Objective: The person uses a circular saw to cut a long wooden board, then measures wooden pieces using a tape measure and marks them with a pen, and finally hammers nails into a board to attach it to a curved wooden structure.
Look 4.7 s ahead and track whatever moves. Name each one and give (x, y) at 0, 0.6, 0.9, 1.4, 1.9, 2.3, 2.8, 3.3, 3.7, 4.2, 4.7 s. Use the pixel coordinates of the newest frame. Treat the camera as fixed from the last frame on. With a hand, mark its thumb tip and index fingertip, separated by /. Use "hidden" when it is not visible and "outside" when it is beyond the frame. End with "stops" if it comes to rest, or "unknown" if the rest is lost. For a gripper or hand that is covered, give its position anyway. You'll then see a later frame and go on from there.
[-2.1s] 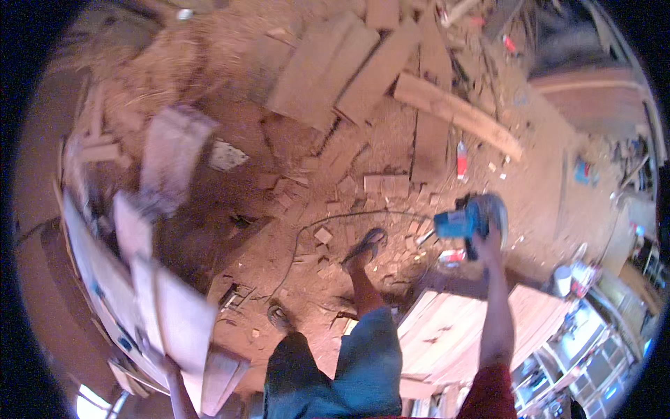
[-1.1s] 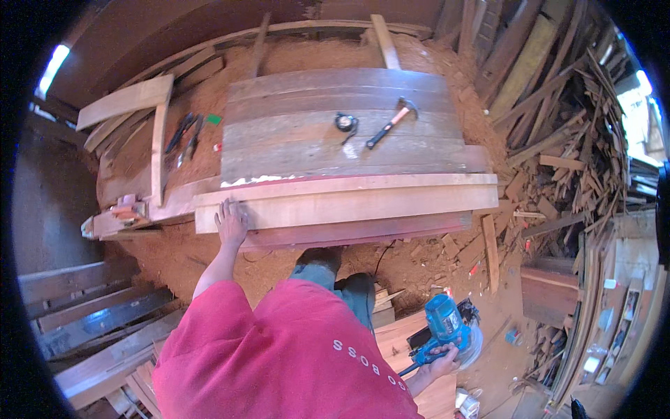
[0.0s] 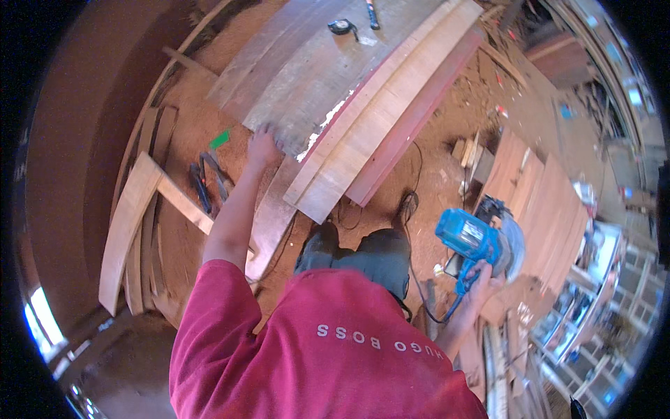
blue circular saw: (482, 241) (329, 230) (310, 219) (291, 213) (297, 206) (305, 202) (303, 204) (308, 196) (312, 190) (320, 182) (328, 174)
left hand: (281, 141)/(274, 125) (274, 134)/(273, 97) (277, 134)/(277, 96) stops
right hand: (483, 260)/(490, 251) (317, 248)/(327, 240) (289, 231)/(306, 221) (273, 223)/(287, 216) (279, 213)/(294, 208) (288, 212)/(300, 206) (286, 213)/(297, 206) (291, 206)/(303, 198) (296, 199)/(309, 192) (303, 192)/(314, 184) (312, 181)/(323, 174)

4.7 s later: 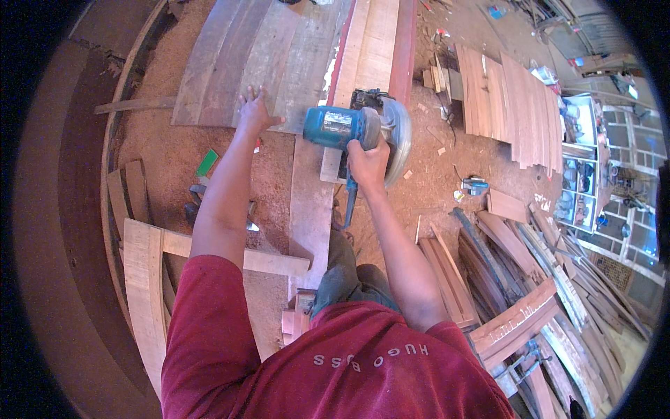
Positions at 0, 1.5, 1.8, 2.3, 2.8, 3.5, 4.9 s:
blue circular saw: (363, 129) (367, 95) (369, 87) (372, 78) (372, 69) (373, 56) (376, 35)
right hand: (352, 143)/(356, 133) (359, 104)/(361, 99) (362, 93)/(364, 95) (367, 81)/(366, 88) (365, 72)/(365, 80) (367, 58)/(370, 65) (372, 34)/(373, 41)

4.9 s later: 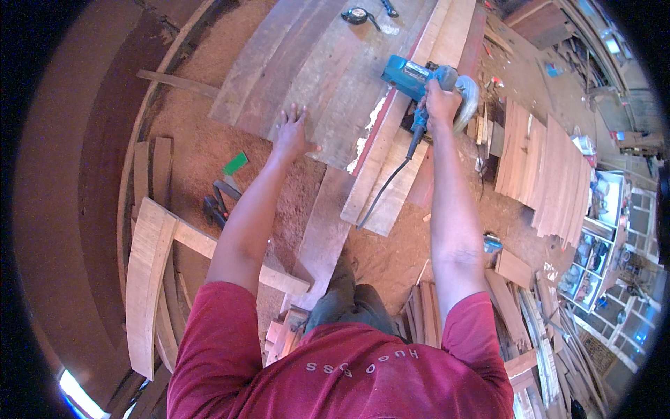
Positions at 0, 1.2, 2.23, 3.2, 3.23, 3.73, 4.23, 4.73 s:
blue circular saw: (433, 84) (442, 66) (451, 50) (454, 36) (453, 35) (456, 27) (456, 21) (458, 17)
long reddish-brown wood strip: (471, 63) (471, 63) (471, 63) (457, 106) (456, 104) (462, 92) (465, 82) (468, 76)
left hand: (316, 151)/(304, 106) (422, 258)/(421, 231) (428, 245)/(421, 244) (418, 204)/(420, 205) (418, 203)/(419, 205) (414, 201)/(415, 204) stops
right hand: (430, 81)/(429, 90) (436, 65)/(434, 72) (446, 49)/(443, 56) (449, 31)/(446, 38) (449, 31)/(445, 38) (450, 24)/(450, 31) (453, 18)/(451, 24) (454, 13)/(452, 18)

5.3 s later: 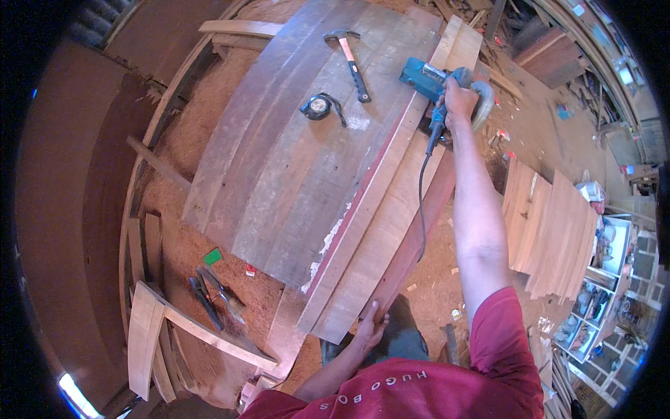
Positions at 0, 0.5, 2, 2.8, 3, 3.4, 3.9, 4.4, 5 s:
blue circular saw: (449, 86) (452, 76) (459, 56) (464, 49) (464, 48) (466, 45) (467, 41) (468, 37) (470, 31)
long reddish-brown wood strip: (438, 194) (441, 188) (448, 177) (452, 168) (452, 168) (451, 166) (453, 165) (455, 166) hidden
left hand: (374, 304)/(379, 305) (373, 305)/(378, 305) (376, 313)/(382, 312) (373, 316)/(376, 315) (372, 316)/(376, 316) (372, 316)/(374, 315) (370, 318)/(373, 316) (370, 318)/(374, 319) (365, 315)/(369, 313)
right hand: (446, 80)/(443, 88) (449, 70)/(447, 79) (461, 51)/(461, 56) (465, 39)/(464, 45) (465, 38)/(465, 43) (467, 35)/(466, 39) (468, 30)/(467, 36) (470, 28)/(470, 32) (472, 20)/(471, 25)

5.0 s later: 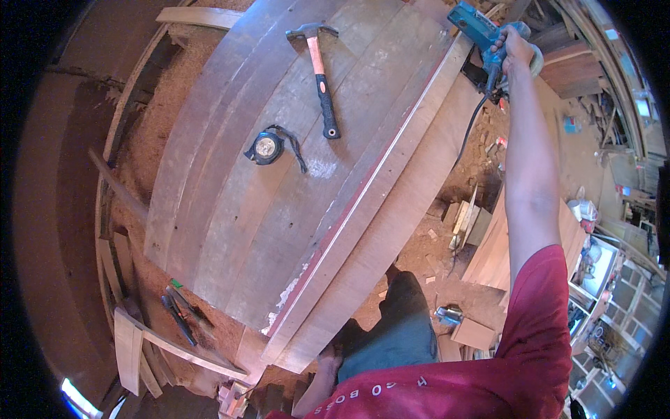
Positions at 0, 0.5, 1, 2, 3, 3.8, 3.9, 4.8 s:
blue circular saw: (496, 40) (500, 44) (502, 44) (519, 20) hidden (480, 105) (459, 132) (439, 172)
long reddish-brown wood strip: hidden hidden (342, 343) hidden hidden (346, 301) (346, 295) (353, 273)
left hand: (329, 335)/(333, 332) (325, 337)/(324, 331) (336, 344)/(327, 346) (340, 353)/(324, 354) (331, 356)/(312, 352) (329, 327)/(316, 328) (330, 325)/(319, 327) (336, 328)/(325, 326)
right hand: (502, 27)/(499, 32) (509, 19)/(502, 26) (515, 8)/(514, 14) outside/(531, 4) (510, 12)/(508, 18) (478, 91)/(472, 102) (448, 124)/(446, 130) (410, 168)/(431, 159)

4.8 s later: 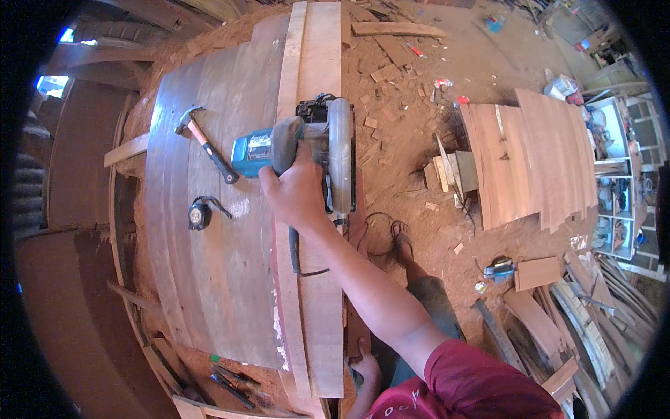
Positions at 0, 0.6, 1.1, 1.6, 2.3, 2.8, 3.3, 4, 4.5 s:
blue circular saw: (299, 150) (296, 164) (298, 133) (305, 87) (305, 63) (309, 47) (311, 34) (313, 25) (309, 17)
long reddish-brown wood strip: (358, 283) (362, 315) (365, 298) (371, 313) (372, 326) (354, 296) (358, 188) (357, 182) (356, 302)
left hand: (367, 341)/(359, 344) (370, 343)/(360, 344) (369, 342)/(360, 344) (376, 348)/(363, 339) (377, 351)/(367, 345) (354, 352)/(347, 347) (334, 347)/(331, 345) (336, 346)/(336, 347) (356, 343)/(358, 346)
right hand: (265, 165)/(288, 145) (274, 180)/(287, 165) (281, 141)/(287, 133) (292, 84)/(297, 91) (291, 57)/(295, 69) (274, 40)/(291, 41) (273, 28)/(297, 26) (273, 16)/(297, 13) (277, 7)/(298, 4)

